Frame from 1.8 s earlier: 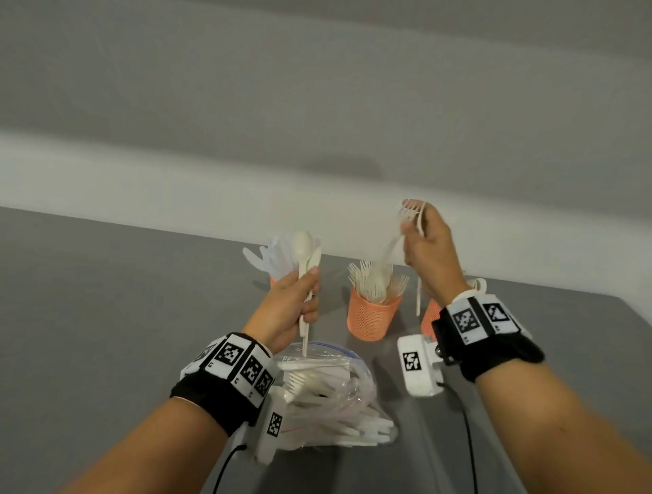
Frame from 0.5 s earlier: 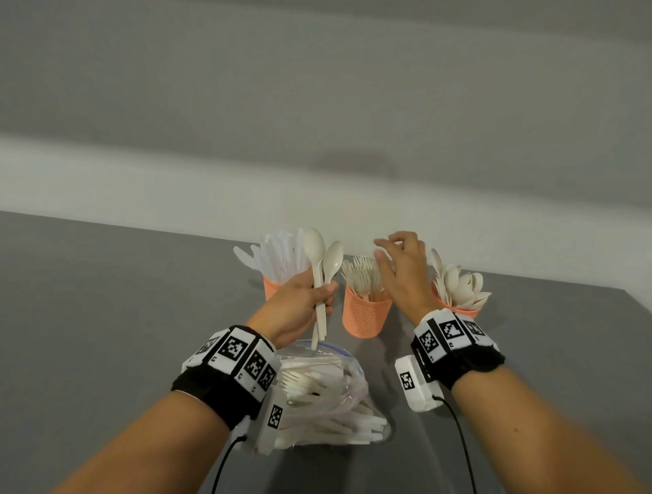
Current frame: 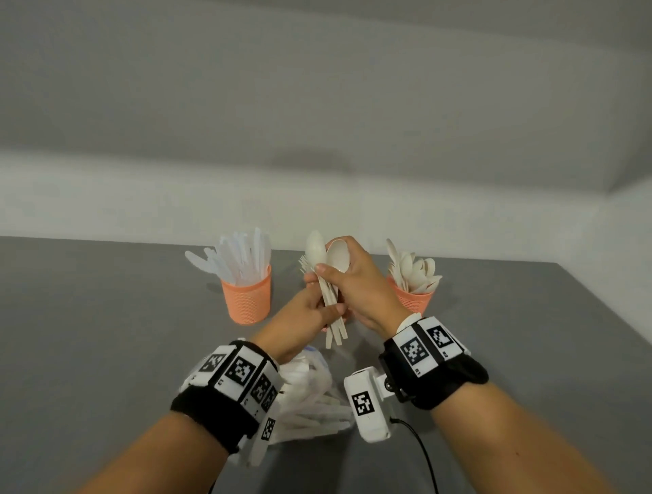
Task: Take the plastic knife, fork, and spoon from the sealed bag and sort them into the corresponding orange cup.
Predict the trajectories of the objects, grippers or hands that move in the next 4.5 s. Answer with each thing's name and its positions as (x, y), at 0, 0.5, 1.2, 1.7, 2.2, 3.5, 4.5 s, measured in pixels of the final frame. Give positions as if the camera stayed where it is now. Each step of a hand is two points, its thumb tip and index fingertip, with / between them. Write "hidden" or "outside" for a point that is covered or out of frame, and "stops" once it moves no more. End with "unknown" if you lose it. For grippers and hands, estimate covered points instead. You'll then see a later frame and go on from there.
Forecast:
clear zip bag: (306, 399) (306, 399) (306, 399) (306, 399) (306, 399) (259, 379) (270, 399)
bundle of mixed plastic cutlery: (306, 405) (306, 405) (306, 405) (306, 405) (306, 405) (286, 370) (281, 315)

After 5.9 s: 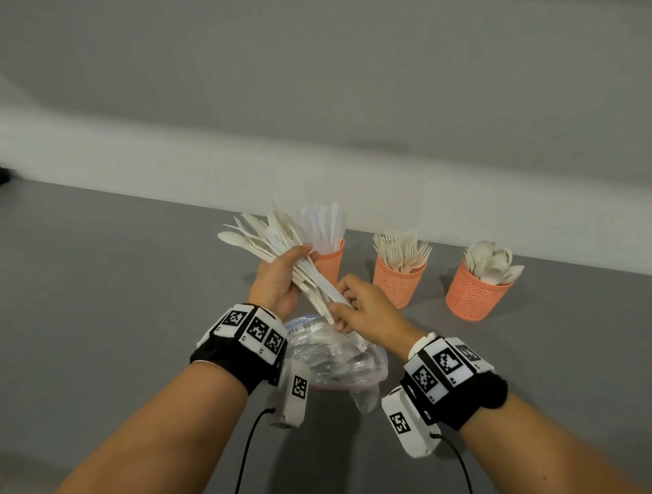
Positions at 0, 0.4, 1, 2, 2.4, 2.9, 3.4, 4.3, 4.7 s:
bundle of mixed plastic cutlery: (283, 257) (273, 248) (256, 253) (260, 257) (251, 257) (249, 244) (250, 246) (236, 252) (211, 249)
pair of translucent plastic knives: (314, 277) (310, 272) (314, 273) (346, 181) (317, 231) (310, 229) hidden hidden hidden
translucent plastic knife: hidden hidden hidden hidden hidden hidden hidden (323, 296) (314, 282)
left hand: (314, 246)/(309, 245) (303, 240)/(299, 241) (280, 244)/(277, 242) (277, 247)/(277, 246) (268, 238)/(267, 240) (270, 229)/(266, 226) (271, 232)/(270, 231) (256, 243)/(250, 242) (230, 238)/(222, 237)
right hand: (328, 302)/(330, 297) (328, 298)/(324, 303) (322, 294)/(316, 299) (333, 198)/(324, 202) (321, 216)/(315, 218) (299, 220)/(304, 216) (305, 286)/(309, 267) (332, 303)/(324, 307) (327, 295)/(322, 306)

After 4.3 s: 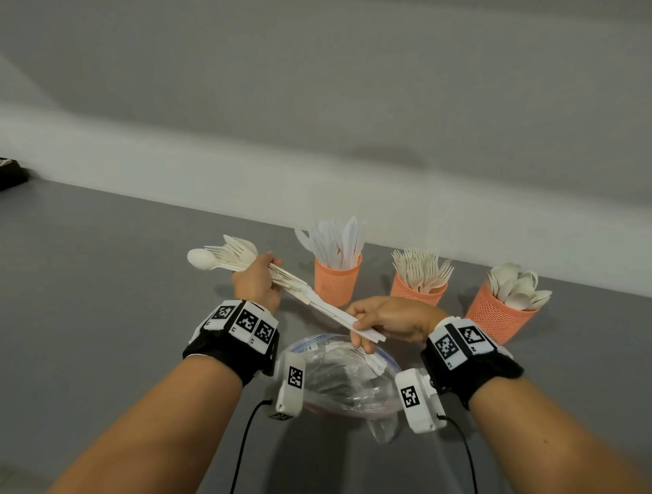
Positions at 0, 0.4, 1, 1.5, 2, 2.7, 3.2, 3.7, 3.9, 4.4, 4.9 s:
bundle of mixed plastic cutlery: (250, 263) (225, 258) (262, 268) (270, 270) (308, 274) (302, 260) (322, 266) (333, 275) (330, 271) (338, 273) (343, 274)
translucent plastic knife: (341, 316) (332, 300) (364, 195) (341, 240) hidden hidden hidden hidden hidden hidden hidden
bunch of white plastic forks: hidden hidden hidden hidden hidden (349, 289) (381, 256) (403, 208) (396, 212) (360, 239) (389, 250)
left hand: (273, 256)/(266, 254) (247, 250)/(238, 249) (280, 257)/(274, 249) (292, 259)/(290, 245) (327, 264)/(331, 252) (330, 252)/(326, 250) (344, 259)/(349, 267) (359, 272)/(359, 279) (354, 271)/(356, 275) (361, 290)/(359, 259) (361, 270)/(365, 261)
right hand: (350, 323)/(342, 327) (345, 315)/(339, 326) (349, 212)/(346, 209) (334, 233)/(330, 232) (315, 250)/(315, 257) (337, 311)/(340, 303) (351, 259)/(355, 252) (400, 195)/(386, 196) (368, 202)/(368, 210) (337, 242)/(338, 251) (378, 240)/(366, 246)

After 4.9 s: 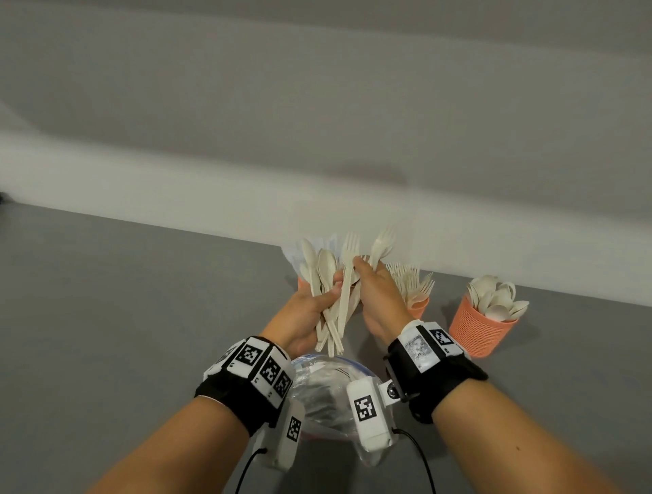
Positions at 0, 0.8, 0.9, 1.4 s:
bunch of white plastic forks: (369, 267) (452, 248) (453, 246) (437, 266)
right hand: (357, 257)/(346, 264) (425, 242)/(440, 244) (429, 239)/(442, 240) (413, 251)/(434, 250)

